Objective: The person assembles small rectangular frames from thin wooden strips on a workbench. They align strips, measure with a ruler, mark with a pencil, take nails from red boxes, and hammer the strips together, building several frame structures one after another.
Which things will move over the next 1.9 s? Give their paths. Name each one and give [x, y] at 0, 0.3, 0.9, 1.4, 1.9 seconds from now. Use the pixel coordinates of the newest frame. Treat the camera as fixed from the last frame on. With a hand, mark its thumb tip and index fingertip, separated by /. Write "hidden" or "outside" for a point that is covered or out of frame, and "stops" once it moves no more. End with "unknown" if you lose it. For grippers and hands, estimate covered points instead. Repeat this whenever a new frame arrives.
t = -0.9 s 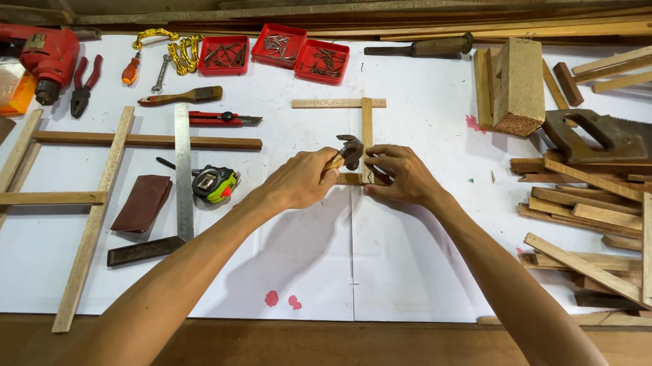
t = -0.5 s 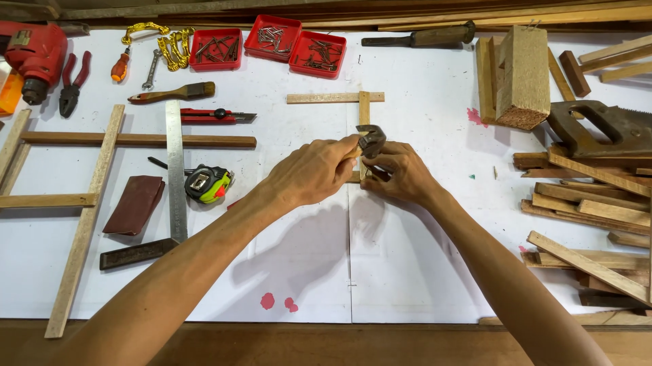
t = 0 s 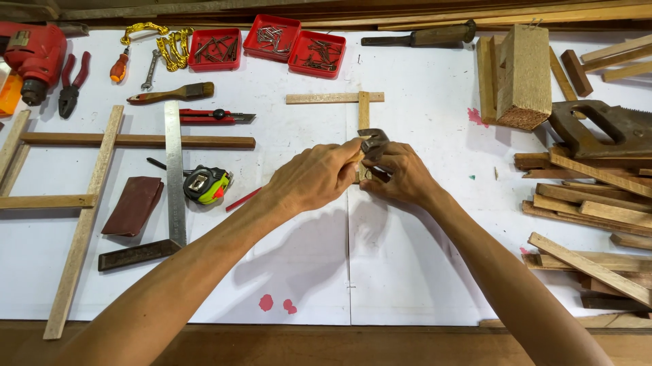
claw hammer with wooden handle: [362, 149] [363, 153] [352, 161] [350, 164] [341, 173]
left hand: [355, 165]/[361, 147] [357, 169]/[356, 158] [347, 173]/[341, 172] [343, 177]/[338, 179] [340, 185]/[332, 184]

